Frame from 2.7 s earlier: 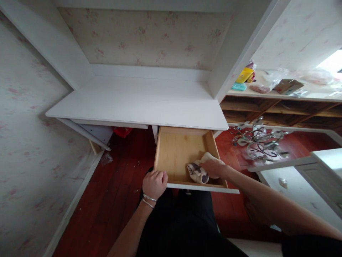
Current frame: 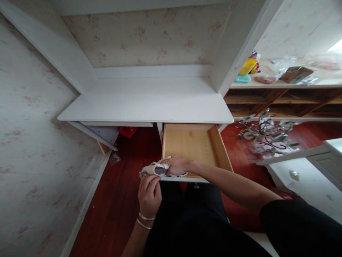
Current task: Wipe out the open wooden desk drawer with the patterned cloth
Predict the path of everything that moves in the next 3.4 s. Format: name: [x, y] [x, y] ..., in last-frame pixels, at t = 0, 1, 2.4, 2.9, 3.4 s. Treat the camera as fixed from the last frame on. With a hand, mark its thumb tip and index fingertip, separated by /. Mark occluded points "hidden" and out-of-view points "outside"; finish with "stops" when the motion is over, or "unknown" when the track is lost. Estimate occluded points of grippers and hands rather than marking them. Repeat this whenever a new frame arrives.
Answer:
patterned cream cloth: [157, 169] [224, 161] [217, 145] [217, 145] [217, 150]
left hand: [157, 181]/[162, 178] [173, 169]/[176, 168] unknown
right hand: [166, 172]/[161, 169] [243, 168]/[228, 158] [224, 153]/[219, 144] [224, 154]/[219, 144] [226, 158]/[218, 148]

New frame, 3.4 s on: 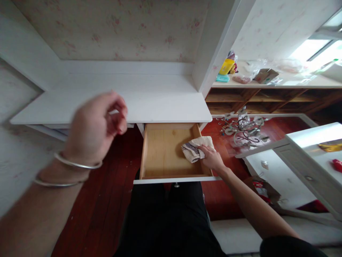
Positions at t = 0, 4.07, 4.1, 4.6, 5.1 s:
patterned cream cloth: [196, 149] [196, 149] [196, 149] [191, 139] [189, 134]
left hand: [107, 94]/[123, 109] [157, 178]/[161, 173] [160, 176]/[164, 172] [162, 179]/[162, 183] [162, 181]/[164, 182]
right hand: [204, 157]/[197, 147] [203, 157]/[195, 148] [204, 157]/[195, 149] [195, 145]/[188, 141] [196, 138]/[190, 134]

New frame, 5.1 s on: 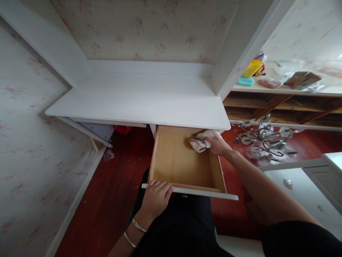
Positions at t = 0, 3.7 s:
patterned cream cloth: [204, 141] [200, 191]
right hand: [211, 146]/[204, 140] [204, 204]/[196, 194]

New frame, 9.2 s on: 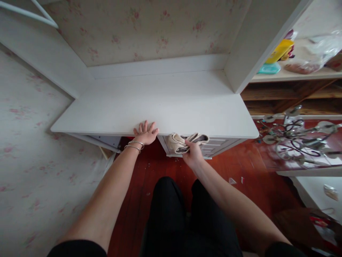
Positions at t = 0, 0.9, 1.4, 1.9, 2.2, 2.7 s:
patterned cream cloth: hidden [226, 147] [181, 146] [201, 148] [221, 148] [195, 123]

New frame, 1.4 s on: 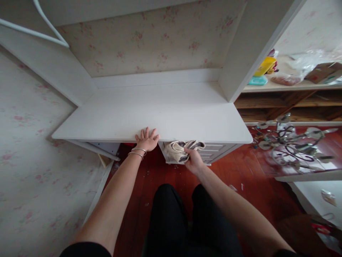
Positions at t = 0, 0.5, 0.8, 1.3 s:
patterned cream cloth: [182, 151] [201, 154] [220, 153] [195, 129]
right hand: [183, 148]/[181, 145] [199, 151]/[201, 149] [220, 151]/[221, 146] [197, 130]/[194, 125]

